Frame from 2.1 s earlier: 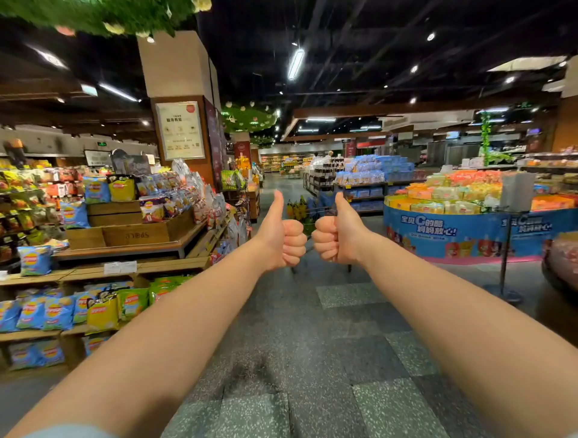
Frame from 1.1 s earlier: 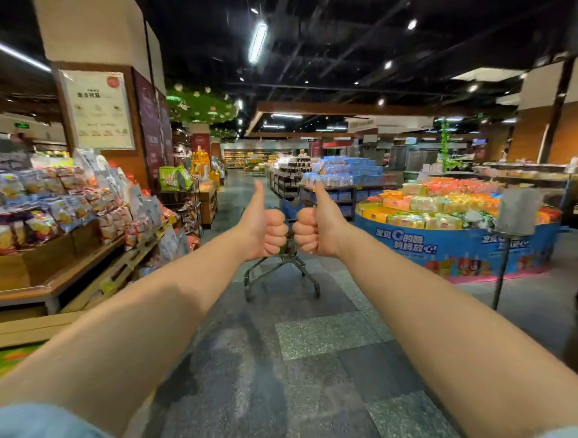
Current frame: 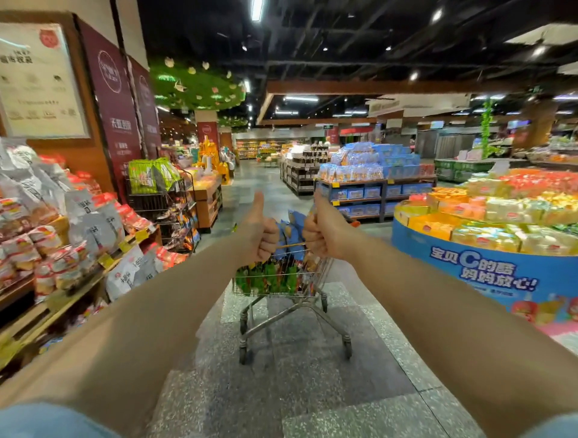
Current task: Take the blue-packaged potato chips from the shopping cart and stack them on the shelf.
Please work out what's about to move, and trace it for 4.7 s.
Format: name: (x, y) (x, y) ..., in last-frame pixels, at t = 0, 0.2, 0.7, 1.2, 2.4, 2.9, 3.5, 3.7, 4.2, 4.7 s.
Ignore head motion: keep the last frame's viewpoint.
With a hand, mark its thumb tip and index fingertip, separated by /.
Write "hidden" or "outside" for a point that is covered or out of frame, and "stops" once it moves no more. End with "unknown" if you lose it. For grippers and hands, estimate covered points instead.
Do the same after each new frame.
blue Lay's chip bag: (293, 240) (293, 240) (293, 240) (293, 240) (306, 220) (310, 218) (309, 207) (310, 208) (307, 203) (304, 193)
left hand: (260, 187)/(263, 229) (266, 166)/(267, 192) (287, 174)/(284, 187) (296, 179)/(293, 184) (296, 212)/(292, 210) (301, 208)/(301, 207) (299, 196)/(303, 197) (301, 197)/(302, 198) (303, 189)/(303, 190) (295, 175)/(296, 176)
right hand: (315, 190)/(322, 225) (305, 168)/(309, 191) (307, 173)/(310, 186) (305, 178)/(309, 188) (297, 208)/(301, 207) (305, 209)/(307, 207) (308, 195)/(312, 194) (310, 196)/(312, 193) (311, 193)/(314, 193) (308, 175)/(312, 178)

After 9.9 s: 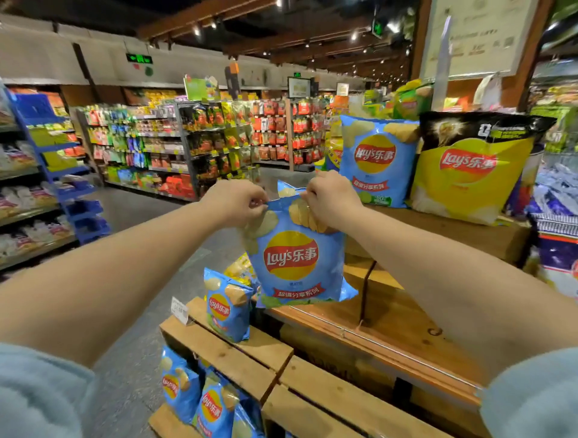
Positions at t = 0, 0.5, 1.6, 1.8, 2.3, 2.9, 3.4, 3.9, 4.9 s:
blue Lay's chip bag: (294, 253) (342, 225) (368, 230) (367, 230) (371, 233) (365, 245) (303, 260) (285, 272) (280, 271)
left hand: (265, 201)/(267, 198) (312, 182)/(316, 177) (346, 231)/(333, 237) (347, 230)/(337, 237) (348, 230)/(338, 237) (341, 242)/(335, 251) (283, 258)/(278, 265) (263, 270)/(260, 275) (266, 272)/(253, 275)
right hand: (304, 186)/(316, 194) (359, 171)/(372, 183) (398, 196)/(408, 199) (397, 197)/(414, 199) (392, 235)/(411, 238) (391, 244)/(398, 245) (323, 261)/(326, 263) (298, 282)/(304, 287) (286, 281)/(303, 276)

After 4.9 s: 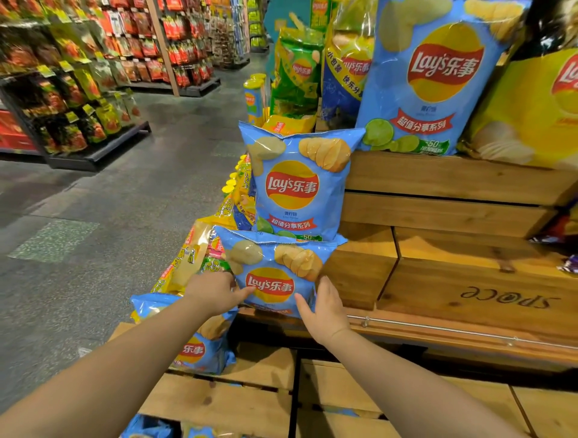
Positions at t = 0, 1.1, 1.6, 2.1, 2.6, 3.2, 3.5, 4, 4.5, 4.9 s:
left hand: (254, 283)/(229, 291) (389, 323)/(374, 288) outside outside unknown
right hand: (293, 291)/(310, 273) (419, 343)/(440, 300) outside unknown

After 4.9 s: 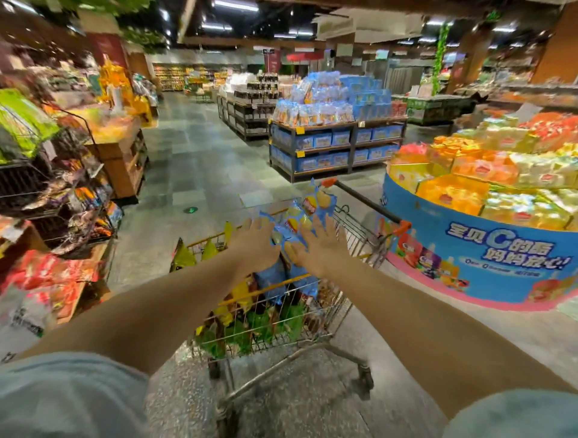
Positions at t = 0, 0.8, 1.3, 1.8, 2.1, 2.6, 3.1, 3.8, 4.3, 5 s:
blue Lay's chip bag: (294, 262) (291, 251) (294, 248) (308, 212) (310, 189) (280, 176) (275, 193) (278, 218) (306, 280) outside
metal shopping cart with orange trim: (275, 287) (275, 287) (275, 287) (275, 287) (275, 287) (288, 273) (280, 278) (289, 301) (306, 344) outside
left hand: (279, 242)/(270, 217) (271, 221)/(278, 221) (275, 216)/(277, 220) (297, 178)/(296, 180) (291, 158)/(287, 162) (257, 147)/(258, 146) (250, 157)/(249, 158) (250, 181)/(250, 184) (274, 236)/(271, 240) outside
right hand: (291, 241)/(300, 221) (291, 241)/(304, 242) (303, 236)/(307, 234) (322, 197)/(322, 188) (315, 201)/(310, 189) (298, 259)/(303, 259) (293, 278)/(288, 275) (300, 314)/(299, 314) (331, 382)/(324, 372) outside

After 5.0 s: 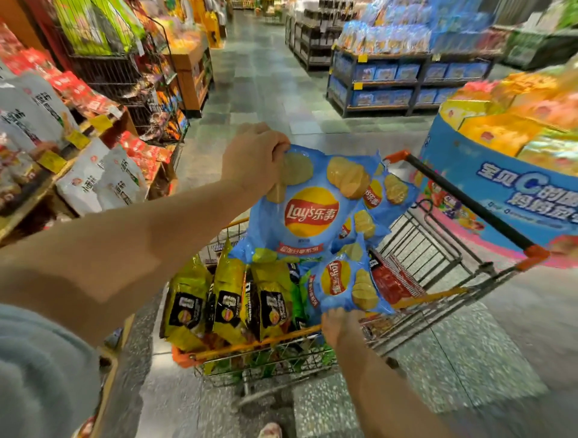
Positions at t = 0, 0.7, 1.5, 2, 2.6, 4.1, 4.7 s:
blue Lay's chip bag: (310, 206) outside hidden hidden hidden hidden hidden
metal shopping cart with orange trim: (321, 294) outside outside outside outside hidden hidden
left hand: (280, 139)/(283, 140) outside/(213, 436) unknown
right hand: (333, 321)/(333, 315) outside outside unknown

